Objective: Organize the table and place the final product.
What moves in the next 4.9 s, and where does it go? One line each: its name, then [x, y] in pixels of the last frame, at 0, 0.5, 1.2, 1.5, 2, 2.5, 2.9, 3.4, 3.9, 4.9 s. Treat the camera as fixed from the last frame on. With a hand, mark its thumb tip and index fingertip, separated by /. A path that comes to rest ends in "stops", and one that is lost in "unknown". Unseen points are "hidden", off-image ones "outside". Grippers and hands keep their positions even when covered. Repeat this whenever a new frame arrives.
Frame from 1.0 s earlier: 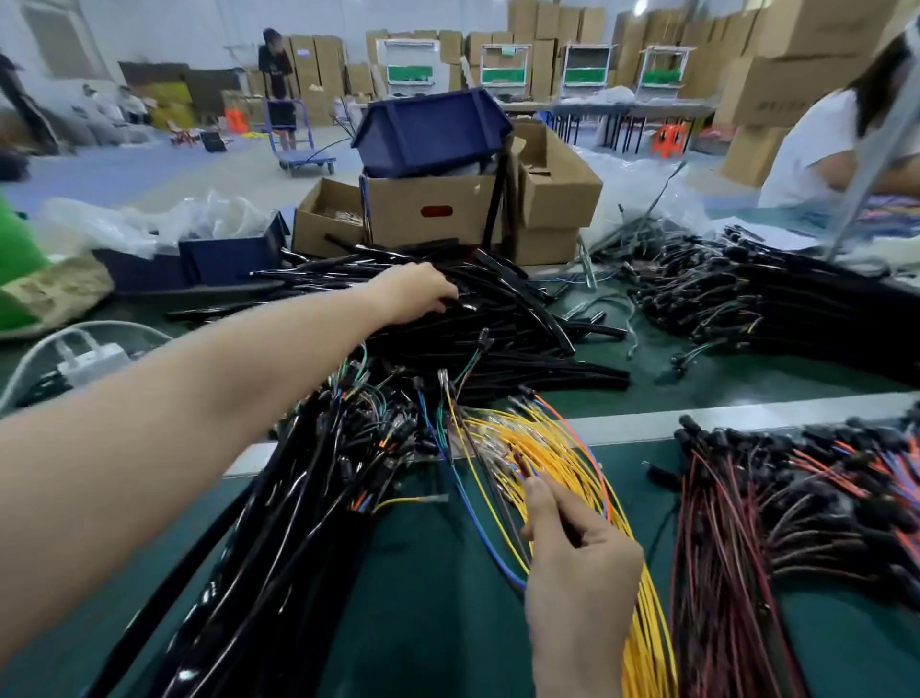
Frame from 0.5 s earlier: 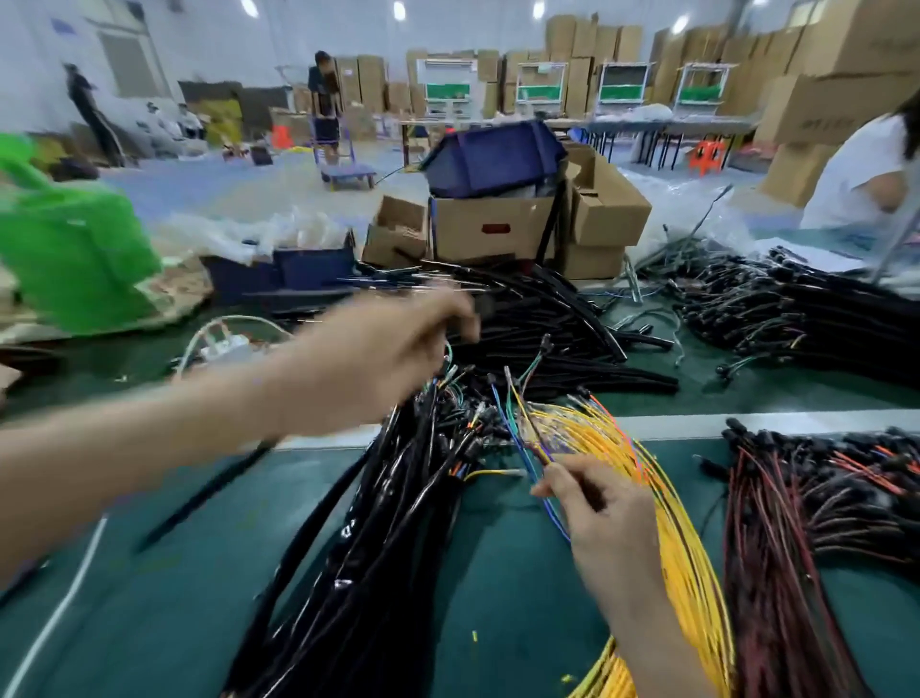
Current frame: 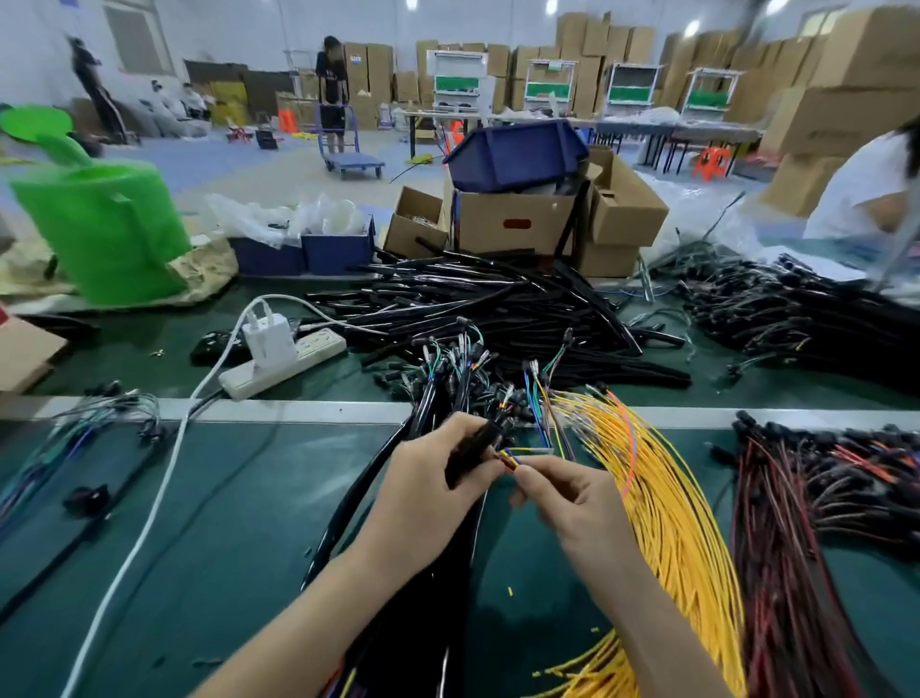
black plastic sleeve tube: [460, 458] [462, 472] [448, 457] [455, 458] [454, 475] [464, 469] [464, 475] [450, 494] [448, 500] [327, 501]
bunch of multicolored wires: [538, 439] [545, 447] [549, 458] [546, 469] [553, 457] [553, 453] [552, 458] [550, 474] [545, 469] [482, 407]
left hand: [499, 460]/[497, 447] [495, 463]/[497, 462] [490, 479]/[501, 477] [488, 470]/[492, 474] [496, 487]/[509, 482] [486, 480]/[491, 486] [494, 477]/[499, 496] [491, 511]/[488, 527] [493, 511]/[488, 535] [428, 432]/[423, 474]
right hand: [514, 469]/[499, 470] [510, 478]/[493, 486] [496, 497]/[498, 494] [485, 505]/[502, 496] [498, 486]/[510, 500] [515, 474]/[517, 463] [510, 473]/[504, 458] [498, 508]/[507, 512] [500, 505]/[506, 506] [513, 345]/[502, 385]

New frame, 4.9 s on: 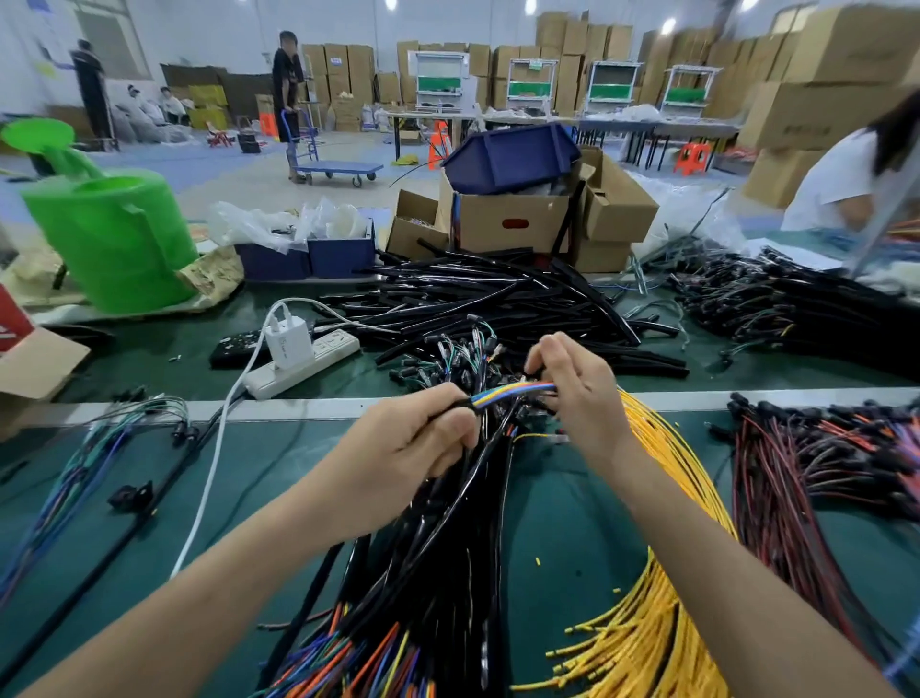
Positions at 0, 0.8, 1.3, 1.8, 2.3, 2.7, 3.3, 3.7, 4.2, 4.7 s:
black plastic sleeve tube: [388, 475] [317, 513] [356, 535] [386, 541] [401, 542] [410, 528] [363, 515] [360, 542] [376, 560] [356, 553]
bunch of multicolored wires: [515, 390] [461, 433] [474, 469] [480, 484] [483, 493] [493, 489] [486, 481] [483, 505] [517, 526] [510, 523]
left hand: [473, 412]/[471, 448] [407, 449]/[404, 489] [468, 478]/[460, 517] [475, 485]/[478, 538] [466, 495]/[478, 547] [479, 479]/[482, 530] [461, 466]/[468, 490] [466, 508]/[454, 543] [509, 518]/[489, 557] [485, 516]/[468, 551]
right hand: [537, 335]/[527, 372] [490, 386]/[498, 454] [468, 448]/[506, 462] [475, 480]/[462, 475] [490, 520]/[438, 427] [500, 469]/[494, 450] [497, 471]/[504, 515] [488, 501]/[490, 504] [511, 518]/[542, 537] [505, 535]/[534, 522]

